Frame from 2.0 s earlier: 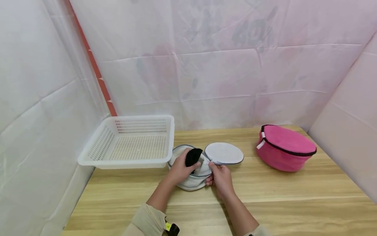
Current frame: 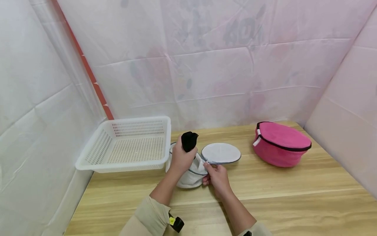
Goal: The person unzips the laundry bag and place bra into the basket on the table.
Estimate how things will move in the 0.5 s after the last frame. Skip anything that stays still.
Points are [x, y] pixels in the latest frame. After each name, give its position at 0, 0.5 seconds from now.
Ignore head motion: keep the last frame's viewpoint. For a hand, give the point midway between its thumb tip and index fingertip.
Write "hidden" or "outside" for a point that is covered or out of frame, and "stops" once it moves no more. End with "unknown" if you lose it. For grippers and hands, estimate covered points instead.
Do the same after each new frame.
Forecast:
black fabric garment: [189, 141] [172, 126]
left hand: [199, 142] [183, 127]

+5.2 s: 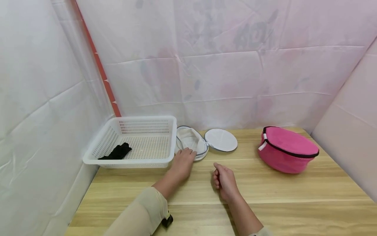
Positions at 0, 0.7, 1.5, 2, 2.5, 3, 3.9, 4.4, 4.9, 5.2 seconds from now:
pink mesh laundry bag: [287, 149] [287, 149] [286, 149] [265, 156] [233, 160] [216, 164] [214, 165] stops
left hand: [198, 158] [195, 153] [203, 160] [206, 162] [206, 161] [203, 159] [207, 162] [208, 165] stops
right hand: [222, 170] [275, 152] [292, 152] [277, 155] [247, 159] [232, 165] [235, 166] [212, 167] stops

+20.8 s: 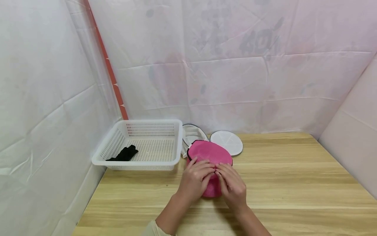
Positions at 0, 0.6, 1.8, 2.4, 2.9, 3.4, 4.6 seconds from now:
left hand: [221, 174] [218, 172] [221, 172] [217, 173] [215, 172] stops

